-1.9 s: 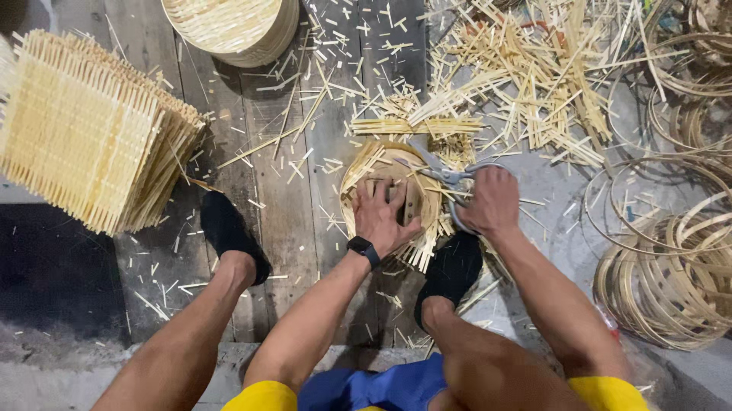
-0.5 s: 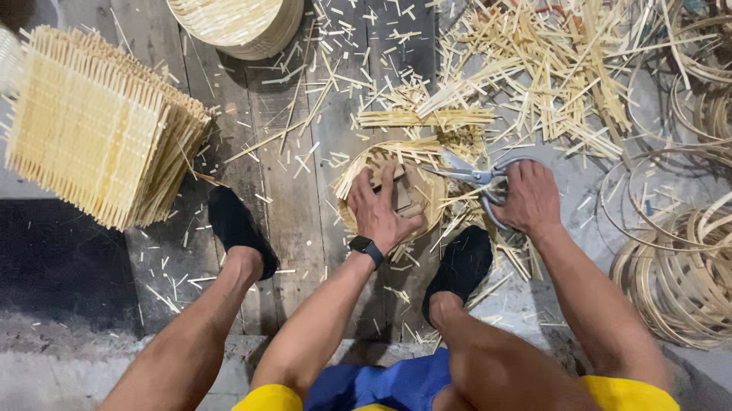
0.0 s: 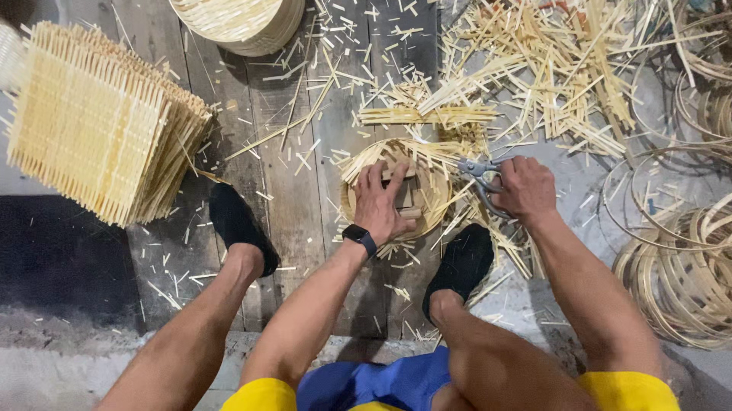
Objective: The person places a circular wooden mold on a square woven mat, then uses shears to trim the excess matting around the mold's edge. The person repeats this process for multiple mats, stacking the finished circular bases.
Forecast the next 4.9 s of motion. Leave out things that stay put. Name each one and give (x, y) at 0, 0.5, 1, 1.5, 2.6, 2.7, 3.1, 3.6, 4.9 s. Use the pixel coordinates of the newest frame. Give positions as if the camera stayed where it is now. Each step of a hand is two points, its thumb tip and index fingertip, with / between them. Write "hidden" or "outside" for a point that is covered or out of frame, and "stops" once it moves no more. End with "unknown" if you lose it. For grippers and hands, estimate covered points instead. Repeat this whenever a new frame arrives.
large metal shears: (479, 170) (466, 166) (461, 164) (450, 163) (457, 170) (463, 168) (462, 173) (465, 173) (525, 148)
round wooden mold: (397, 194) (396, 193) (396, 197) (395, 198) (391, 201) (393, 200) (392, 201) (392, 202) (407, 205)
round woven bamboo tray: (396, 192) (394, 193) (395, 197) (395, 198) (391, 202) (393, 202) (392, 202) (392, 203) (407, 206)
left hand: (410, 228)/(405, 164) (414, 224)/(402, 165) (402, 228)/(413, 174) (380, 210)/(421, 190) (402, 236)/(414, 193) (401, 239)/(415, 196) (416, 220)/(390, 163) (412, 231)/(398, 169) (394, 170)/(379, 163)
right hand: (491, 181)/(505, 171) (478, 182)/(498, 163) (465, 184)/(492, 169) (459, 180)/(484, 162) (474, 183)/(484, 167) (479, 183)/(489, 169) (482, 188)/(490, 174) (478, 187)/(492, 172) (445, 171)/(447, 174)

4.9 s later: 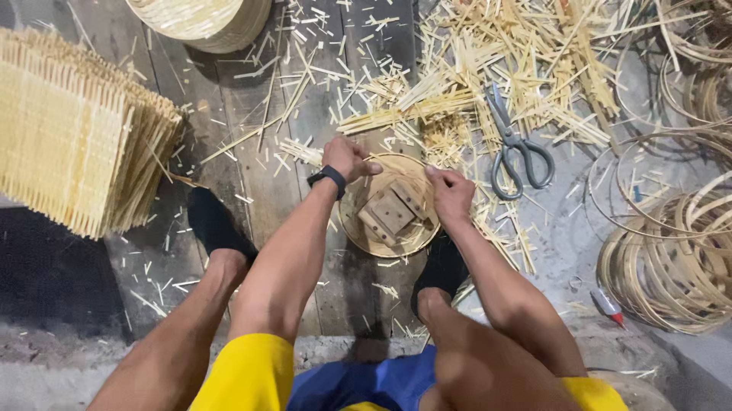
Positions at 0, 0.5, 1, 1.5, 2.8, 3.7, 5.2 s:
round wooden mold: (391, 205) (388, 205) (392, 210) (382, 198) (401, 180) (398, 204) (350, 186)
round woven bamboo tray: (391, 207) (386, 208) (389, 215) (378, 203) (388, 174) (274, 195) outside
left hand: (376, 170)/(361, 163) (377, 169)/(363, 157) (348, 205)/(343, 205) (358, 234)/(364, 229) (367, 196)/(362, 173) (205, 166)/(229, 172) (218, 43)/(220, 19)
right hand: (428, 170)/(431, 173) (426, 170)/(430, 171) (428, 195)/(431, 198) (425, 211)/(424, 218) (393, 204)/(433, 166) (437, 207)/(427, 176) (441, 211)/(428, 217)

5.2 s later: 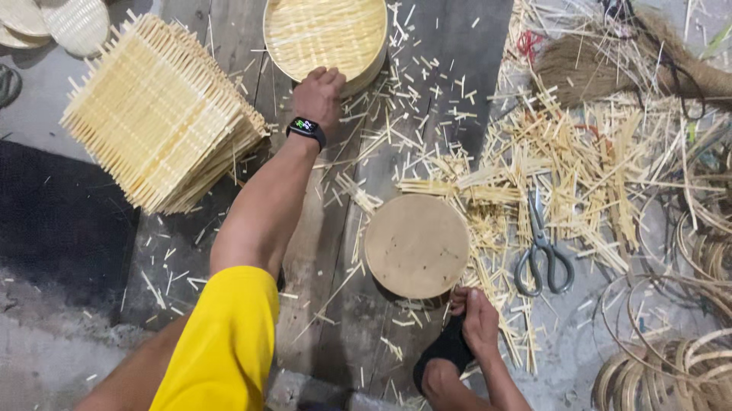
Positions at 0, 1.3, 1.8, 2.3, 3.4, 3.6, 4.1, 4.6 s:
woven bamboo mat: (151, 112) (151, 112) (155, 119) (160, 118) (398, 127) (426, 231) (422, 227) (408, 226)
left hand: (332, 93)/(342, 76) (193, 163)/(172, 146) (214, 185)/(201, 160) (162, 159)/(158, 145) (347, 242)/(367, 220) (385, 306)/(407, 288) (366, 219)/(359, 215) (363, 223)/(351, 207)
right hand: (474, 291)/(458, 293) (470, 285)/(456, 286) (469, 280)/(463, 287) (471, 284)/(464, 288) (520, 265)/(486, 256) (468, 261)/(473, 248) (463, 257)/(467, 247) (557, 273)/(577, 271)

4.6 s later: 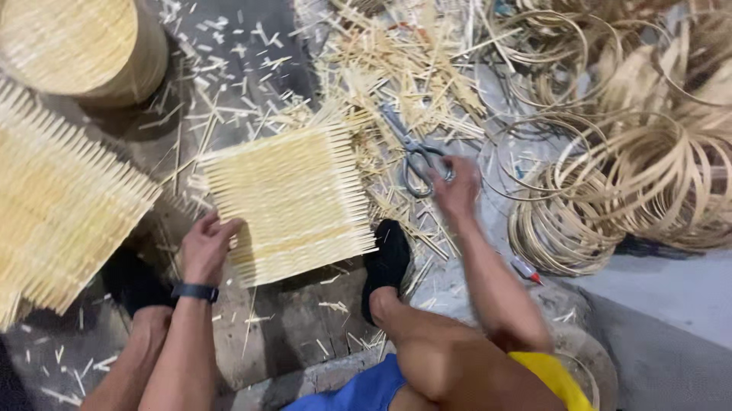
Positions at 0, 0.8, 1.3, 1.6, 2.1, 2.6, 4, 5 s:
thin bamboo hoop: hidden (348, 177) (301, 230) (288, 229) (281, 206) (290, 205) (283, 209) (295, 206)
left hand: (235, 225)/(218, 216) (222, 176)/(260, 167) (194, 212)/(206, 241) (174, 209)/(189, 238) (207, 209)/(208, 203) (235, 215)/(227, 210) (267, 168)/(263, 153) (273, 141)/(276, 146)
right hand: (425, 175)/(440, 164) (384, 318)/(384, 296) (371, 148)/(366, 194) (374, 150)/(358, 189) (344, 178)/(351, 170) (340, 183)/(346, 172) (274, 270)/(268, 220) (293, 153)/(294, 138)

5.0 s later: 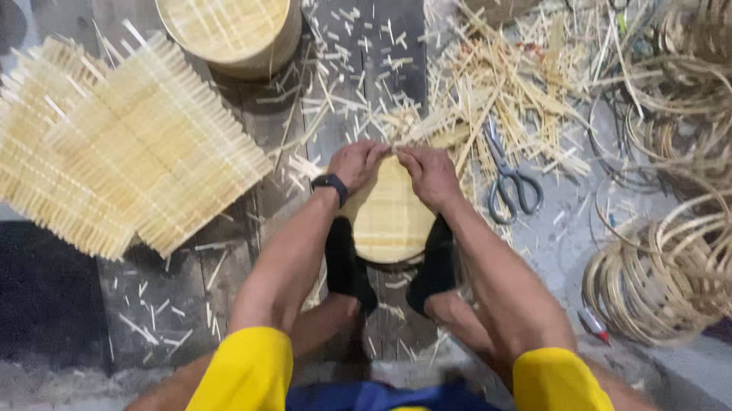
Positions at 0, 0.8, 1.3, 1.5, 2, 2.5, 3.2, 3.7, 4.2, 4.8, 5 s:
large metal shears: (504, 170) (504, 170) (504, 170) (500, 178) (489, 184) (500, 249) (437, 205) (447, 204) (446, 200) (446, 197) (438, 196)
round wooden mold: hidden hidden (389, 175) (384, 207) (372, 216) (379, 225) (382, 222) (387, 229) stops
woven bamboo mat: (389, 208) (386, 204) (406, 196) (387, 217) (368, 217) (378, 226) (383, 220) (388, 229) stops
left hand: (386, 147)/(384, 151) (365, 145)/(357, 161) (384, 209)/(370, 200) (359, 243)/(365, 232) (400, 217)/(339, 188) (400, 245)/(374, 187) (408, 239)/(376, 193) (401, 252)/(397, 199) (410, 264)/(400, 198) (398, 262)/(412, 209) (392, 261)/(413, 213)
right hand: (402, 161)/(405, 148) (408, 146)/(413, 172) (538, 197)/(550, 194) (509, 219)/(517, 214) (486, 220)/(509, 204) (483, 263)/(500, 267) (447, 226)/(464, 210) (463, 213)/(470, 204) (462, 205)/(473, 198) (460, 210)/(473, 194) (454, 210)/(467, 194)

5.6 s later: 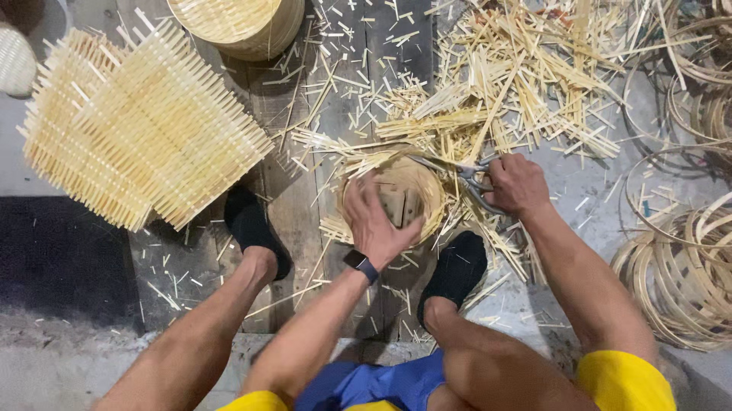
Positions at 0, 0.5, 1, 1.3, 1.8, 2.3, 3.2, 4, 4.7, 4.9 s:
large metal shears: (467, 172) (461, 169) (458, 171) (461, 174) (461, 172) (457, 168) (457, 172) (466, 187) (465, 172) (457, 176)
left hand: (417, 222)/(378, 173) (410, 230)/(383, 170) (396, 240)/(404, 177) (412, 232)/(386, 172) (400, 234)/(407, 176) (384, 232)/(415, 190) (417, 238)/(413, 183) (421, 199)/(378, 170) (426, 208)/(389, 171) (425, 213)/(393, 173)
right hand: (481, 182)/(495, 168) (472, 182)/(490, 167) (466, 185)/(485, 166) (476, 184)/(489, 170) (477, 184)/(491, 170) (471, 179)/(490, 170) (477, 184)/(485, 165) (471, 206)/(495, 186) (478, 187)/(493, 175) (470, 189)/(487, 174)

